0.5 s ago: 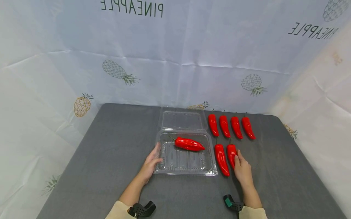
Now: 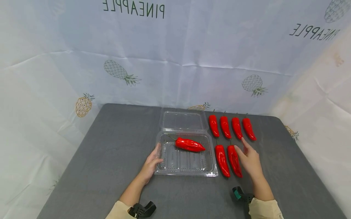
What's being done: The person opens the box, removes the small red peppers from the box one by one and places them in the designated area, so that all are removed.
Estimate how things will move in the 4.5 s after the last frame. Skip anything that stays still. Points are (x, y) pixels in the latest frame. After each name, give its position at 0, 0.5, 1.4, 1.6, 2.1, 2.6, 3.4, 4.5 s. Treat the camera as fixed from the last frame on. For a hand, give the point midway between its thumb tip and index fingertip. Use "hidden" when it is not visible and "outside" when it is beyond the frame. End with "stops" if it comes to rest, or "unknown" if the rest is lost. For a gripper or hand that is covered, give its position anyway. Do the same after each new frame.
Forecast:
red chili pepper: (190, 145) (190, 145) (190, 145) (190, 145) (187, 148) (187, 148) (189, 143) (223, 142)
right hand: (241, 143) (226, 136) (192, 142) (188, 144) (184, 148) (184, 148) (185, 140) (226, 138)

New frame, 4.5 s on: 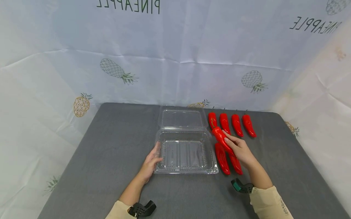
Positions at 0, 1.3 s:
red chili pepper: (223, 140) (248, 158)
right hand: (225, 136) (254, 154)

